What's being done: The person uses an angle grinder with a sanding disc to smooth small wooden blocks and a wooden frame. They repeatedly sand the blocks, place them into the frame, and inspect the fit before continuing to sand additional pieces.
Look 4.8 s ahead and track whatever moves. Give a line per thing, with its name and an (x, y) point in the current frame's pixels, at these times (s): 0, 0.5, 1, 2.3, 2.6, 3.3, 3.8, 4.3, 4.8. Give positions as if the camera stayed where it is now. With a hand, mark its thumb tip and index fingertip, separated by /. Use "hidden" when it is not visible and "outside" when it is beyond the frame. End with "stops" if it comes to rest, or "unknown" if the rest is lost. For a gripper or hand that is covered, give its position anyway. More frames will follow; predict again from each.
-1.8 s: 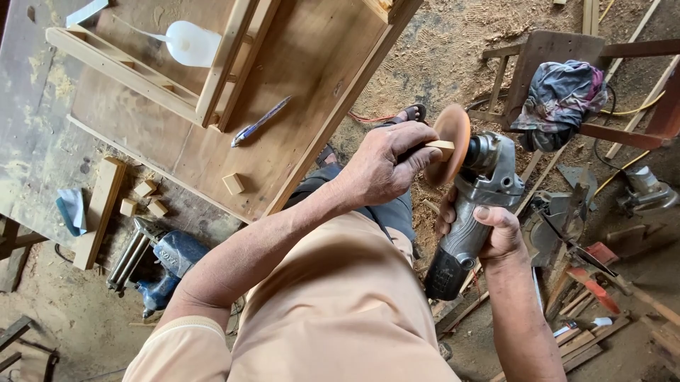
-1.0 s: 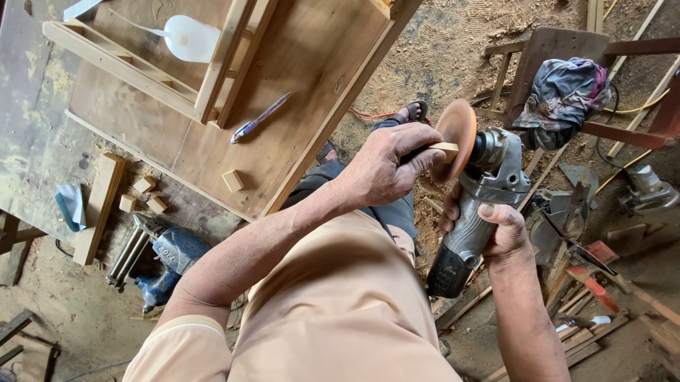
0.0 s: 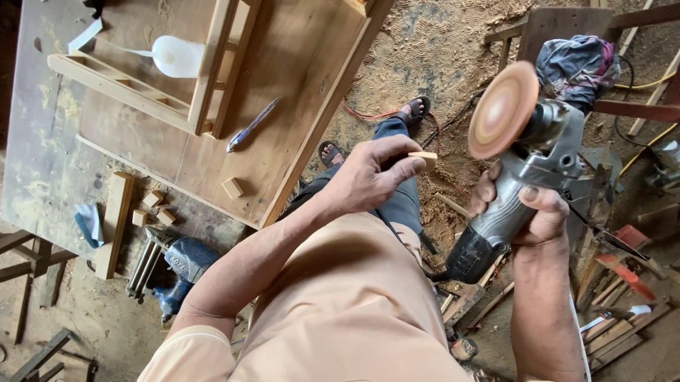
angle grinder with sanding disc: (516, 189) (485, 198) (483, 200) (493, 210) (490, 210) (496, 205) (580, 200) (561, 223) (533, 225)
small wooden block: (423, 157) (442, 145) (440, 149) (453, 155) (453, 158) (454, 161) (431, 133) (454, 99) hidden
left hand: (426, 162)/(431, 164) (444, 145)/(446, 146) (440, 148)/(443, 148) (455, 154)/(461, 152) (451, 156)/(457, 154) (454, 159)/(458, 154) (428, 138)/(430, 137) (455, 89)/(449, 84) outside
right hand: (524, 197)/(495, 178) (488, 210)/(458, 190) (487, 213)/(456, 193) (491, 218)/(461, 194) (489, 220)/(460, 196) (494, 218)/(466, 196) (595, 213)/(562, 186) (573, 226)/(547, 207) (546, 228)/(523, 212)

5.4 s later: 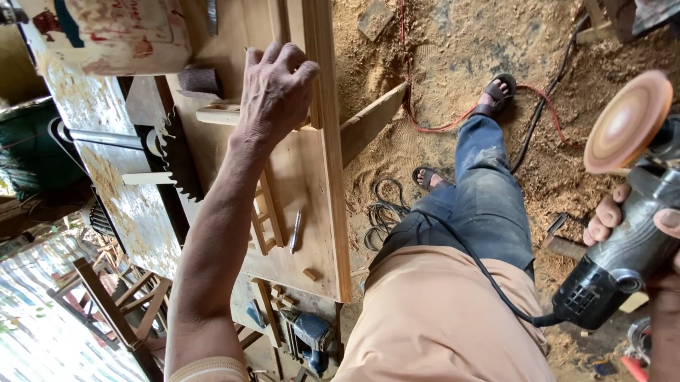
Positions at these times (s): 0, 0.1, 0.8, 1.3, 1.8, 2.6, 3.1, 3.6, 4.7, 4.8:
angle grinder with sanding disc: (640, 218) (636, 217) (617, 216) (605, 210) (590, 217) (582, 204) (571, 211) (569, 209) (479, 222) (473, 220)
left hand: (302, 78)/(306, 74) (301, 78)/(306, 77) (301, 92)/(308, 94) (308, 102)/(305, 100) (301, 66)/(300, 64) (286, 65)/(302, 61) (285, 70)/(298, 66) (295, 58)/(305, 59) (373, 198)/(368, 180) (373, 199)/(367, 182)
right hand: (660, 219)/(621, 199) (654, 220)/(616, 200) (633, 216)/(601, 197) (620, 208)/(590, 194) (598, 191)/(581, 194) (594, 202)/(568, 191) (577, 199)/(559, 193) (583, 213)/(559, 193) (480, 241)/(453, 217) (471, 240)/(447, 215)

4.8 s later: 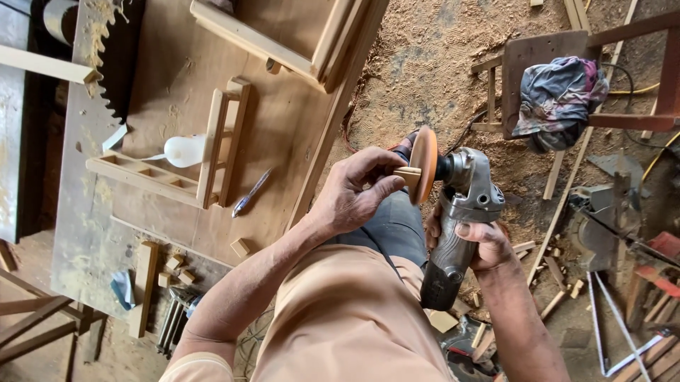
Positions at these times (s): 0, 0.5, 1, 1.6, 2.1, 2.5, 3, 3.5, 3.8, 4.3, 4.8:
angle grinder with sanding disc: (460, 220) (457, 214) (459, 217) (461, 215) (467, 213) (471, 213) (471, 211) (494, 209) (502, 221) (499, 226) (474, 229)
small wooden block: (408, 174) (408, 171) (412, 163) (416, 163) (422, 168) (426, 171) (426, 166) (409, 182) (384, 188) (381, 174) (429, 183)
left hand: (404, 178)/(403, 162) (405, 172)/(404, 157) (408, 164)/(409, 150) (414, 166)/(415, 153) (418, 171)/(419, 158) (422, 174)/(424, 162) (422, 169)/(423, 156) (409, 189)/(409, 178) (389, 198)/(384, 174) (387, 179)/(383, 148) (426, 188)/(427, 174)
right hand: (459, 234)/(433, 213) (458, 227)/(433, 206) (459, 228)/(434, 209) (462, 228)/(437, 210) (468, 226)/(441, 207) (472, 225)/(445, 207) (473, 225)/(445, 207) (498, 226)/(475, 197) (515, 234)/(489, 210) (510, 234)/(481, 211) (480, 239)/(452, 219)

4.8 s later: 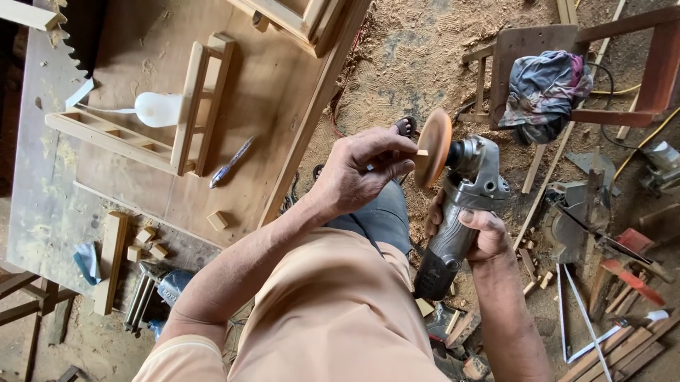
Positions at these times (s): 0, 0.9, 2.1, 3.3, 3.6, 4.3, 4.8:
angle grinder with sanding disc: (459, 209) (461, 209) (463, 212) (482, 196) (513, 197) (506, 216) (484, 218)
small wooden block: (419, 155) (424, 160) (428, 162) (427, 171) (384, 173) (282, 90) (282, 90)
left hand: (415, 161)/(417, 146) (421, 161)/(424, 156) (424, 165)/(428, 158) (427, 175)/(433, 164) (374, 175)/(380, 164) (219, 149)/(219, 144) (230, 223)/(220, 222)
right hand: (464, 219)/(437, 199) (465, 222)/(437, 204) (466, 224)/(439, 206) (489, 199)/(456, 179) (523, 209)/(499, 185) (518, 221)/(494, 205) (490, 228)/(468, 210)

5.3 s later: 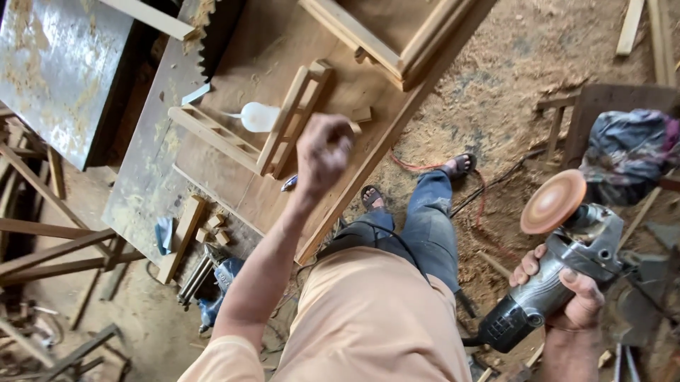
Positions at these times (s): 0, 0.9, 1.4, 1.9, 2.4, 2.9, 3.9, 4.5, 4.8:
angle grinder with sanding disc: (555, 271) (567, 264) (569, 266) (554, 264) (500, 263) (493, 264) (498, 264) (503, 261) (503, 258)
small wooden block: (352, 127) (355, 102) (359, 99) (359, 149) (397, 202) (440, 217) (444, 206) stops
left hand: (347, 133)/(350, 128) (354, 111)/(352, 97) (352, 109)/(352, 95) (360, 161)/(354, 141) (401, 200)/(402, 180) (441, 212)/(441, 195) (452, 206)/(454, 191) stops
right hand: (566, 277)/(541, 257) (579, 273)/(555, 254) (581, 271)/(554, 252) (564, 277)/(539, 254) (505, 273)/(482, 245) (490, 280)/(467, 252) (498, 277)/(474, 251) (505, 278)/(479, 251) (507, 275)/(482, 249)

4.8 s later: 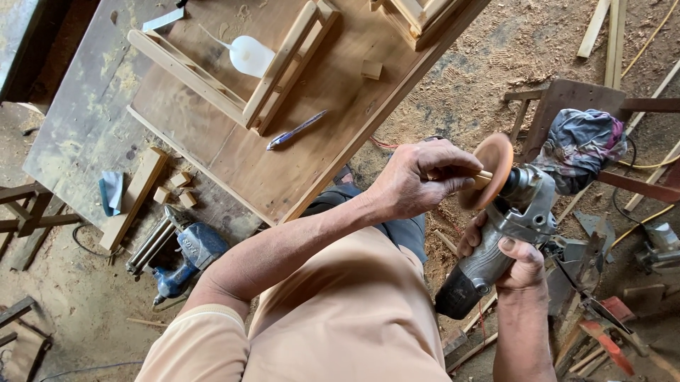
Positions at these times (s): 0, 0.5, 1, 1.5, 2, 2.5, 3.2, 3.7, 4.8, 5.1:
angle grinder with sanding disc: (501, 233) (503, 230) (504, 234) (505, 235) (506, 237) (509, 238) (546, 233) (562, 248) (523, 245) (521, 246)
small wooden block: (481, 177) (479, 178) (478, 180) (481, 186) (487, 185) (491, 184) (478, 206) (461, 201) (487, 177) (487, 176)
left hand: (476, 179)/(484, 165) (474, 182)/(480, 170) (472, 185)/(478, 173) (473, 187)/(482, 177) (481, 188)/(488, 177) (484, 187)/(493, 174) (474, 213)/(477, 198) (457, 205)/(456, 196) (482, 179)/(484, 165) (483, 175)/(481, 164)
right hand: (505, 249)/(479, 224) (506, 247)/(479, 223) (506, 249)/(479, 226) (508, 249)/(482, 225) (508, 254)/(482, 229) (512, 256)/(484, 230) (549, 248)/(530, 213) (566, 265)/(546, 230) (531, 260)/(500, 230) (528, 260)/(499, 230)

